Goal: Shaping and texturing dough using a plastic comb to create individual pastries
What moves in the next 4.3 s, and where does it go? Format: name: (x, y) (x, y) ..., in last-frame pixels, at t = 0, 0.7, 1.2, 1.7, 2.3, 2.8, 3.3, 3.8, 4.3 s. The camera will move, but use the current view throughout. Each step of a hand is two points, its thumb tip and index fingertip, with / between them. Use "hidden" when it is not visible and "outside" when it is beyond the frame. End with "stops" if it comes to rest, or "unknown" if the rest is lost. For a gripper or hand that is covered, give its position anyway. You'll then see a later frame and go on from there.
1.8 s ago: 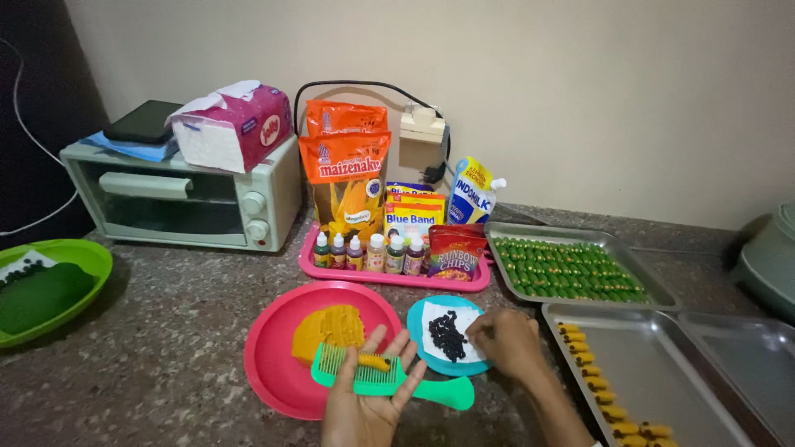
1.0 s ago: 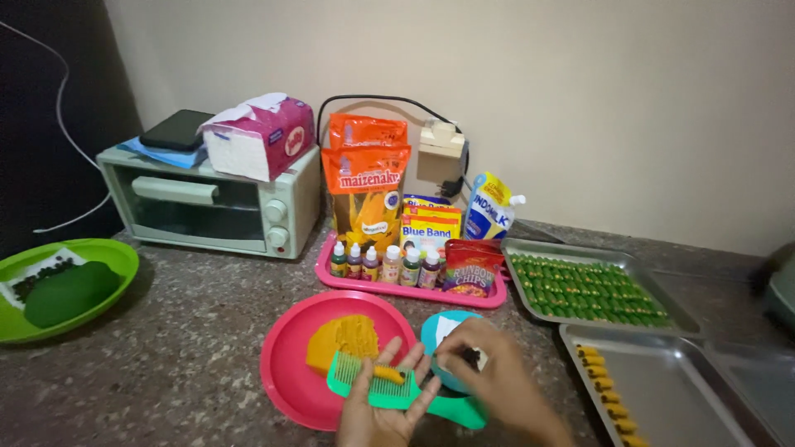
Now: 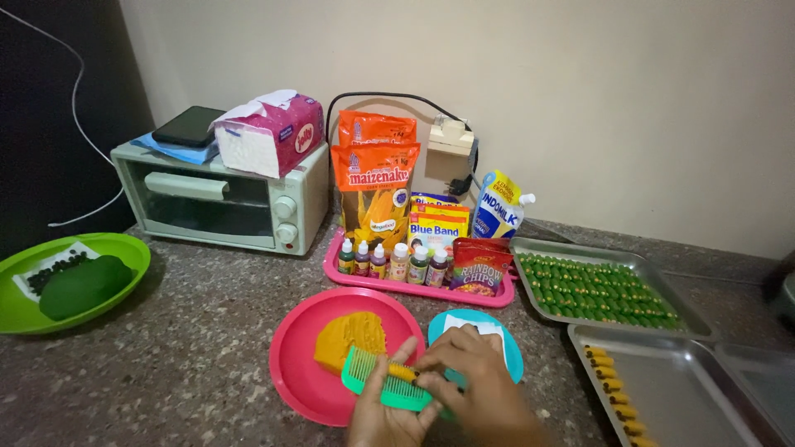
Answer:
green plastic comb: (405, 391) (423, 406) (423, 417) (429, 408) (430, 406) (430, 401) (282, 334) (278, 344) (278, 342)
yellow dough pastry: (402, 371) (424, 379) (571, 376) (696, 439) outside outside outside hidden hidden
left hand: (381, 353)/(414, 341) (393, 352)/(446, 347) (378, 363)/(433, 366) (391, 363)/(450, 368) (395, 361)/(452, 367) (390, 356)/(448, 356) (215, 332)/(262, 297) (211, 354)/(254, 315) (211, 357)/(252, 313)
right hand: (415, 380)/(414, 369) (425, 385)/(415, 385) (562, 358)/(556, 359) (698, 429)/(701, 434) (683, 442)/outside (713, 398)/(705, 408) (433, 349)/(423, 331) (379, 341)/(355, 309) (379, 346)/(362, 330)

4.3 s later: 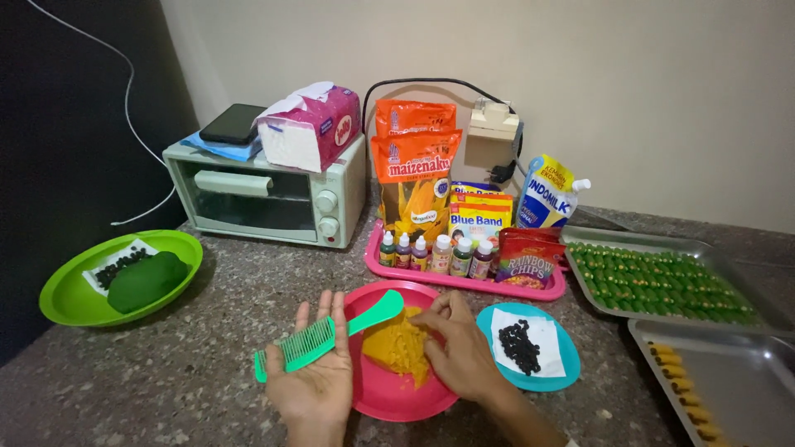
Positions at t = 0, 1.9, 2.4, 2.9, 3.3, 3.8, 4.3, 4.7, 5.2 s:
green plastic comb: (329, 334) hidden hidden hidden (399, 351) (365, 351) (384, 354) (363, 362) (394, 353)
yellow dough pastry: hidden hidden hidden hidden (396, 389) (385, 401) (396, 399) stops
right hand: (430, 339)/(412, 323) (360, 415)/(341, 302) (365, 334)/(374, 273) (366, 324)/(369, 258) (420, 287)/(425, 234) (391, 308)/(414, 254) (410, 292)/(434, 242) (409, 302)/(424, 250) (393, 416)/(391, 339)

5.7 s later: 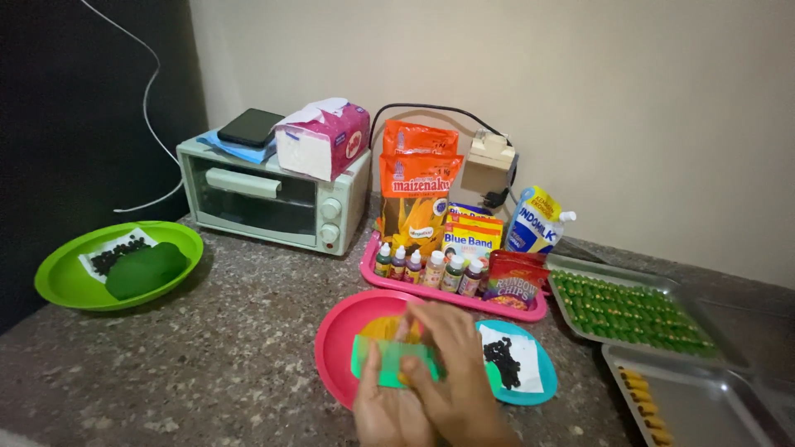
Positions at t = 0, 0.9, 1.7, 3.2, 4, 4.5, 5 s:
green plastic comb: (416, 368) (441, 393) (459, 405) (453, 402) (452, 402) (451, 402) (447, 399)
yellow dough pastry: (405, 377) (444, 372) (444, 377) (450, 378) (440, 379) stops
left hand: (372, 345)/(408, 317) (427, 357)/(450, 341) (432, 356)/(458, 355) (437, 358)/(457, 360) (427, 359)/(456, 364) stops
right hand: (405, 355)/(408, 305) (463, 290)/(455, 262) (528, 358)/(519, 352) (453, 366)/(453, 370) (528, 352)/(523, 353) (528, 370)/(520, 370) (475, 359)/(474, 363)

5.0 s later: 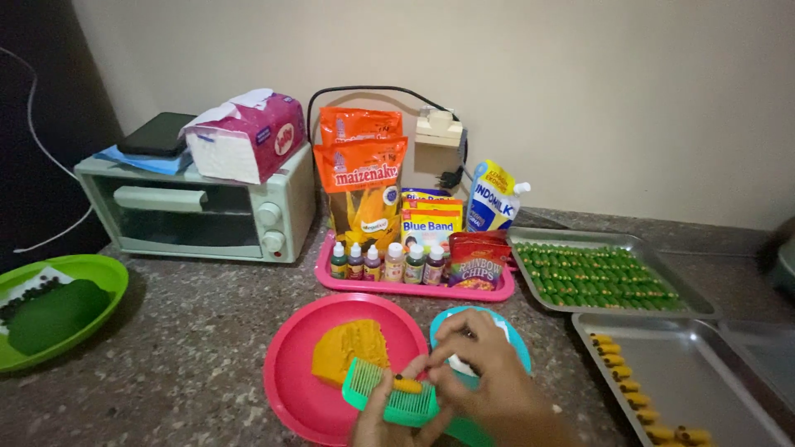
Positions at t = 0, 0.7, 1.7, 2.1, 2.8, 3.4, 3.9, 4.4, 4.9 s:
green plastic comb: (416, 406) (397, 402) (408, 402) (396, 401) (398, 402) (396, 404) (401, 405) (402, 404) (409, 405)
right hand: (433, 366)/(432, 370) (400, 387)/(402, 382) (412, 367)/(405, 355) (398, 379)/(387, 382) (396, 385)/(395, 381) (395, 383)/(391, 389) (401, 379)/(399, 393) (403, 384)/(406, 391) (407, 372)/(398, 363)

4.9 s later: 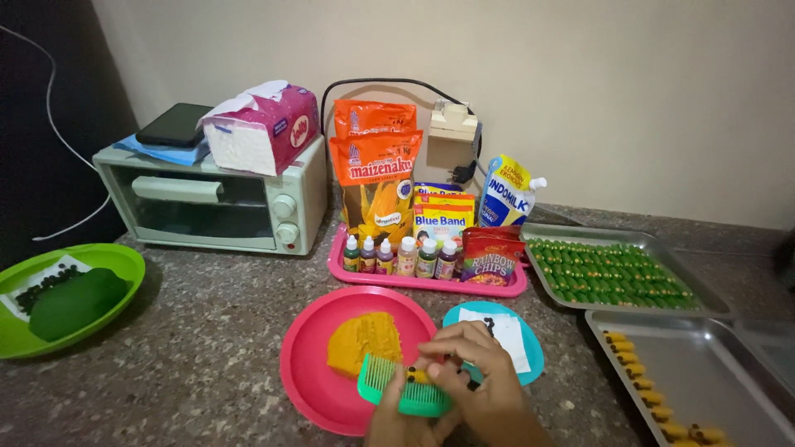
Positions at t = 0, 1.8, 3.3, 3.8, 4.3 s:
green plastic comb: (422, 397) hidden hidden hidden (342, 349)
yellow dough pastry: (419, 375) (732, 397) (702, 415) (701, 416) (691, 421)
right hand: (425, 365)/(414, 356) (733, 400)/(727, 397) (738, 429)/(727, 423) (725, 418)/(720, 423) (688, 370)/(676, 369)

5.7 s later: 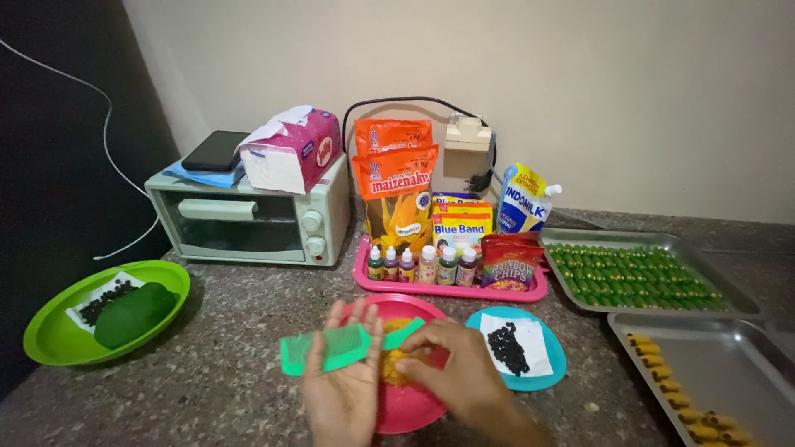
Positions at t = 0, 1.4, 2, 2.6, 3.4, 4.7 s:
green plastic comb: (353, 345) (338, 342) (338, 342) (338, 343) (336, 346) (343, 348)
left hand: (316, 331)/(340, 301) (305, 328)/(320, 302) (306, 330)/(320, 304) (305, 330)/(321, 304) (308, 330)/(322, 305) (314, 332)/(331, 307)
right hand: (398, 367)/(400, 354) (408, 396)/(417, 381) (427, 381)/(426, 385) (440, 364)/(421, 369) (423, 385)/(408, 396) (441, 369)/(391, 364)

